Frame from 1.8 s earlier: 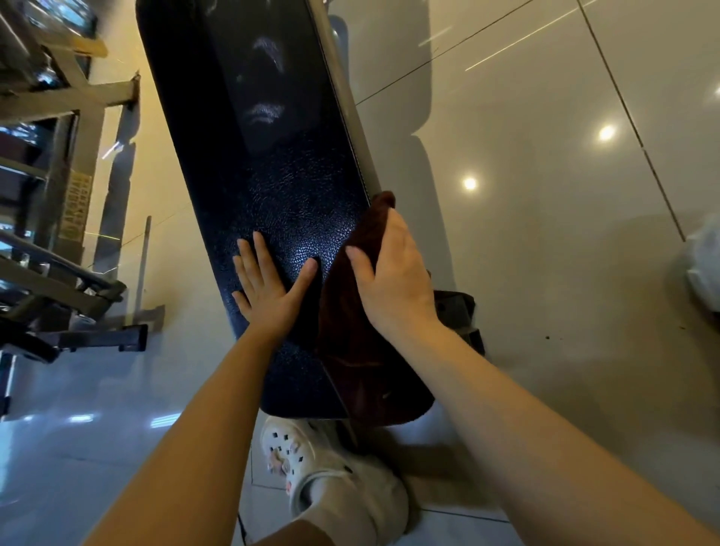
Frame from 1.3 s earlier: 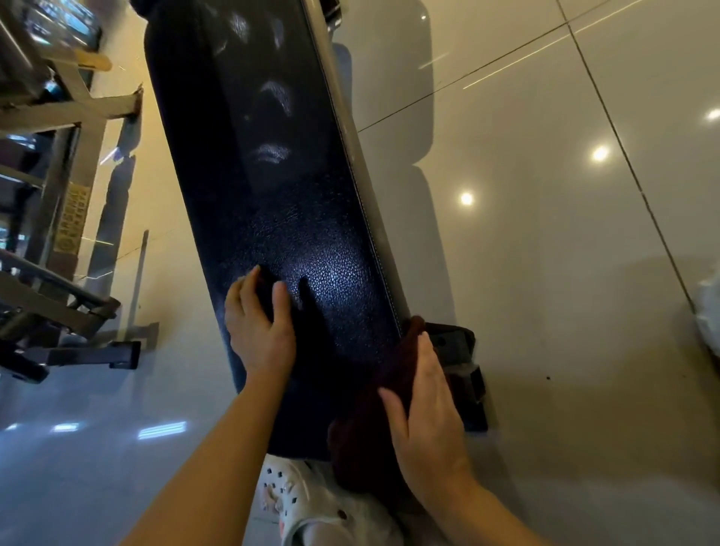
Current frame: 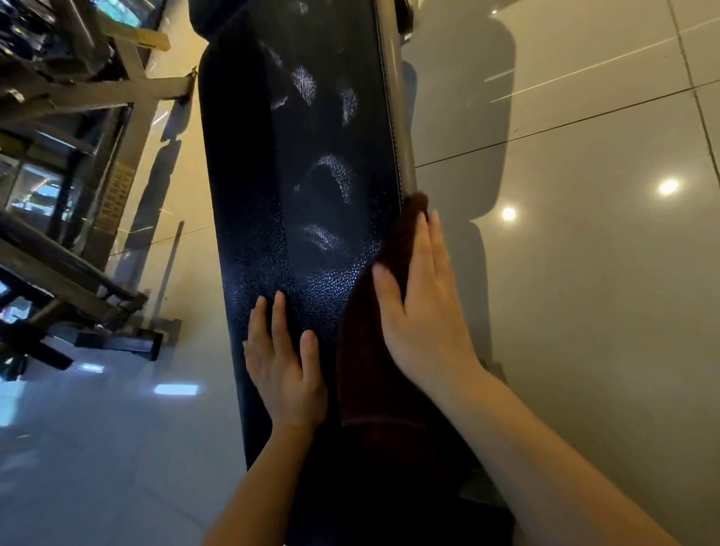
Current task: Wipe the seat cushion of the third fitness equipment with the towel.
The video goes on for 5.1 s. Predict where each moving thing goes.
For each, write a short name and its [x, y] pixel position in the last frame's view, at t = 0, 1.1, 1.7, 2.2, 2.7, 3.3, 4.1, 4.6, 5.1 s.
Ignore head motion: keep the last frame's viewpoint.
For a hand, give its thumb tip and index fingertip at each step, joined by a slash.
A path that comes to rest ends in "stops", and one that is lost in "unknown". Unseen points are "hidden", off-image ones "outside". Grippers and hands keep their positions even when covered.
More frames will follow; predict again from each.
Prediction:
dark maroon towel: [377, 360] [408, 376] [406, 348] [395, 325] [404, 368] [439, 506] outside outside [388, 473]
left hand: [303, 330]/[276, 293] [306, 321]/[275, 291] [304, 323]/[274, 293] [306, 325]/[274, 293] [305, 327]/[275, 291] [306, 332]/[272, 288] [315, 332]/[283, 291] [288, 517]/[289, 496] [277, 483]/[277, 473]
right hand: [373, 262]/[419, 204] [393, 394]/[420, 324] [388, 357]/[419, 286] [375, 278]/[411, 212] [382, 287]/[427, 232] [405, 499]/[460, 428] outside/[451, 483] outside [323, 458]/[320, 401]

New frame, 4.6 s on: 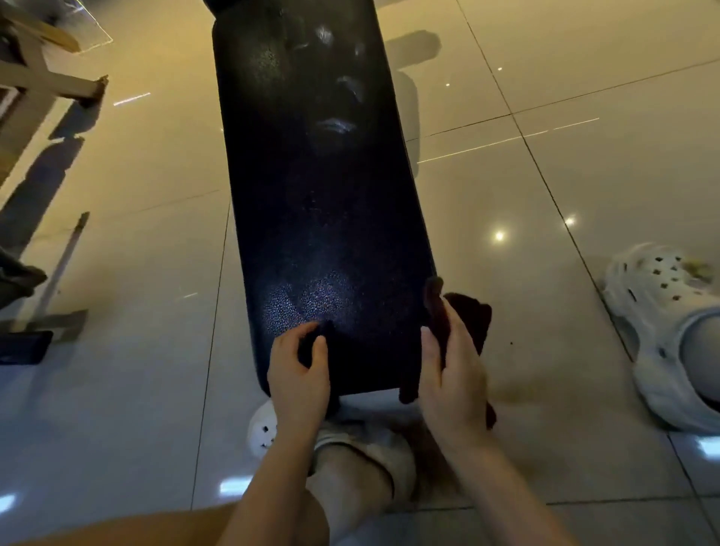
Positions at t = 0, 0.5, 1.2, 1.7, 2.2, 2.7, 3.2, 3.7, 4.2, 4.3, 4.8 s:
dark maroon towel: [441, 338] [396, 281] [389, 250] [383, 281] [386, 274] [403, 291] [398, 284] [413, 223] [399, 125] [402, 118] [391, 109]
left hand: [318, 337]/[317, 322] [306, 313]/[309, 299] [364, 315]/[348, 318] [358, 338]/[341, 331] [403, 336]/[397, 338] [382, 347]/[376, 344] [353, 346]/[347, 351] [347, 255]/[341, 247] [285, 114]/[280, 100] [308, 93]/[293, 82] [369, 90]/[333, 81]
right hand: [422, 328]/[430, 295] [345, 285]/[333, 254] [341, 243]/[336, 221] [389, 201]/[384, 173] [396, 182]/[388, 157] [413, 229]/[396, 211] [362, 205]/[357, 198] [445, 45]/[429, 24] [481, 73]/[481, 57] [476, 79]/[477, 63] [469, 77]/[467, 63]

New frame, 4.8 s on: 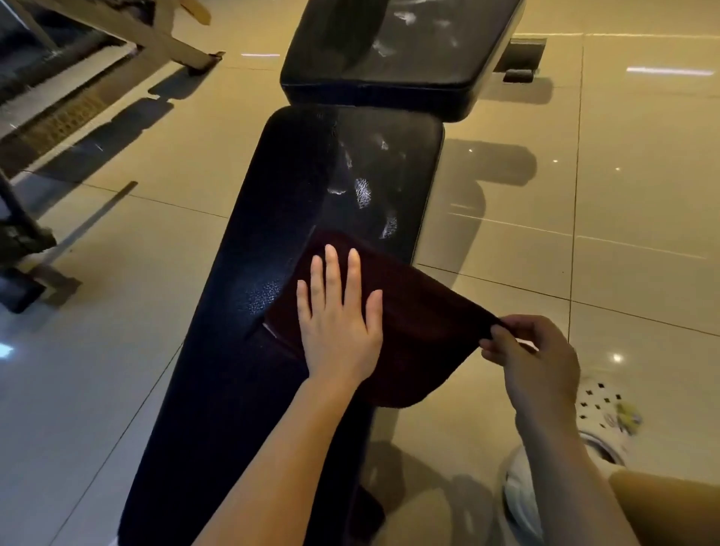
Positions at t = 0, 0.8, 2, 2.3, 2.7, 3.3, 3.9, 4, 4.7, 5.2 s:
dark maroon towel: [388, 321] [340, 302] [338, 328] [360, 236] [342, 357] [343, 382] [345, 365] [345, 390] [339, 375] [336, 317]
left hand: [373, 291]/[346, 250] [263, 356]/[246, 328] [265, 348]/[255, 328] [267, 349]/[254, 328] [266, 351]/[253, 330] [264, 348]/[257, 331] [267, 349]/[258, 331] stops
right hand: [497, 327]/[498, 319] [299, 290]/[325, 245] [305, 318]/[338, 263] [332, 217]/[366, 173] [303, 367]/[324, 317] [310, 387]/[323, 336] [311, 361]/[324, 314] [315, 394]/[324, 342] [308, 381]/[323, 330] [307, 309]/[327, 265]

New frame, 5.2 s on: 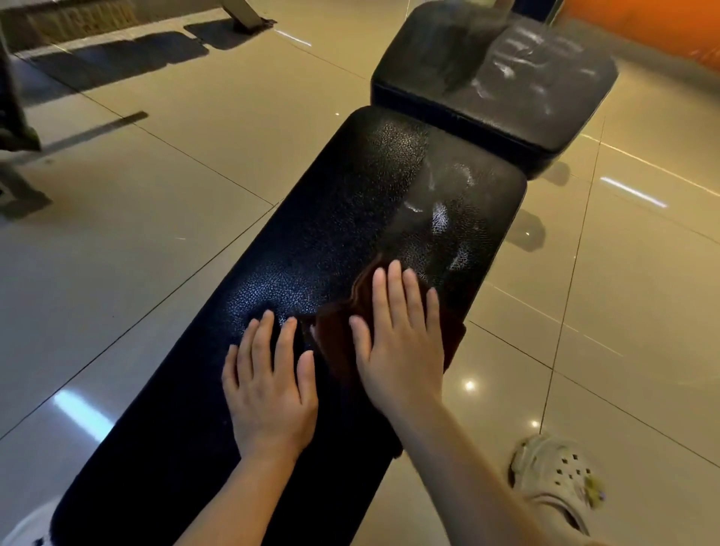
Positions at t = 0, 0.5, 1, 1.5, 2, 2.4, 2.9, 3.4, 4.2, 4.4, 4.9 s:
dark maroon towel: [382, 332] [400, 314] [393, 325] [383, 352] [392, 348] [421, 299] [433, 288] [414, 322] [418, 308] [390, 359] [425, 304]
right hand: [357, 316]/[383, 277] [389, 278]/[435, 242] [384, 287]/[427, 247] [373, 334]/[413, 295] [379, 332]/[421, 296] [412, 276]/[462, 244] [428, 255]/[476, 224] [413, 273]/[459, 237] [408, 274]/[456, 241] [357, 350]/[390, 307] [420, 271]/[469, 240]

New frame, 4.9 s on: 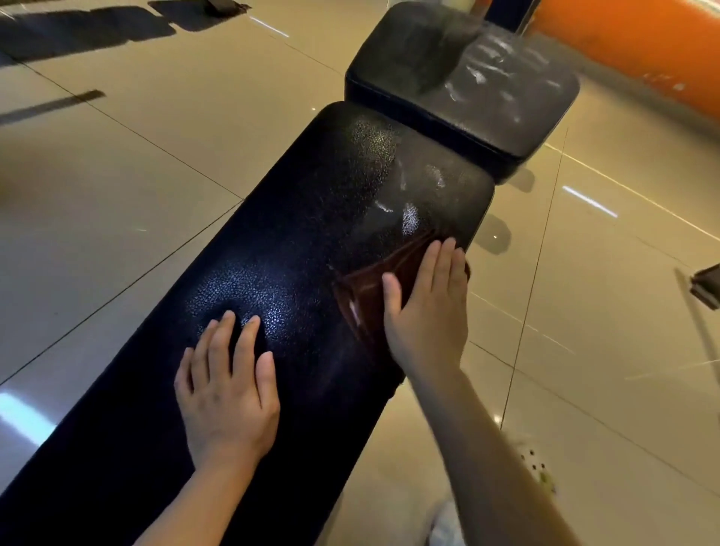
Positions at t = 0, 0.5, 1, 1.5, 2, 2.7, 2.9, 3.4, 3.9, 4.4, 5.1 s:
dark maroon towel: [394, 304] [389, 305] [347, 397] [302, 469] [292, 483] [374, 330] [329, 381] [376, 353] [337, 392] [369, 330] [357, 357]
left hand: [260, 354]/[247, 319] [261, 352]/[248, 318] [237, 345]/[239, 316] [213, 401]/[182, 353] [209, 396]/[183, 355] [203, 402]/[180, 354] [199, 403]/[182, 355] [193, 395]/[180, 355] stops
right hand: [390, 271]/[438, 241] [388, 268]/[438, 234] [276, 410]/[281, 361] [376, 395]/[397, 370] [321, 450]/[335, 400] [344, 289]/[371, 238] [250, 411]/[253, 342] [375, 294]/[395, 253] [258, 416]/[256, 360] [299, 321]/[330, 260] [331, 313]/[371, 267]

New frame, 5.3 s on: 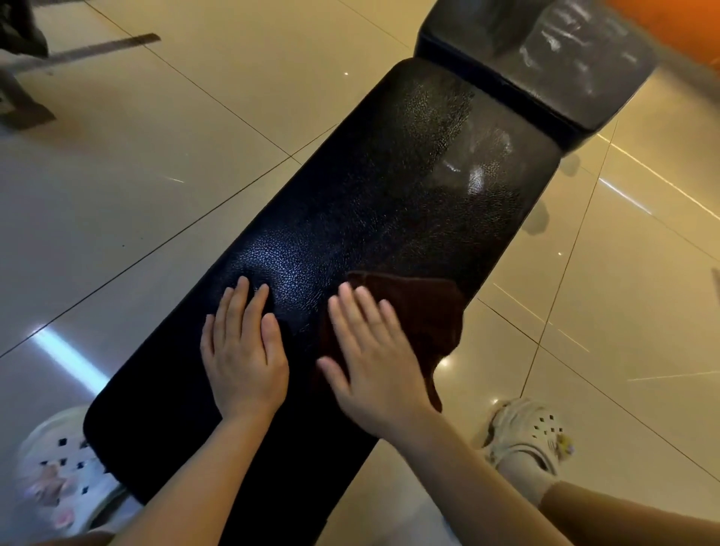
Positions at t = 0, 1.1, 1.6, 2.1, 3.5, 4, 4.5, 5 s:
dark maroon towel: [394, 338] [385, 357] [357, 397] [394, 372] [458, 328] [478, 279] [469, 303] [462, 348]
left hand: [266, 313]/[260, 283] [305, 323]/[273, 284] [339, 384]/[336, 353] [384, 315]/[398, 316] [396, 256]/[392, 212] stops
right hand: [321, 355]/[335, 299] [371, 300]/[416, 265] [416, 372]/[422, 352] [386, 363]/[447, 351] [434, 323]/[472, 304] [462, 258]/[501, 254] [463, 293]/[486, 278] [454, 358]/[474, 324]

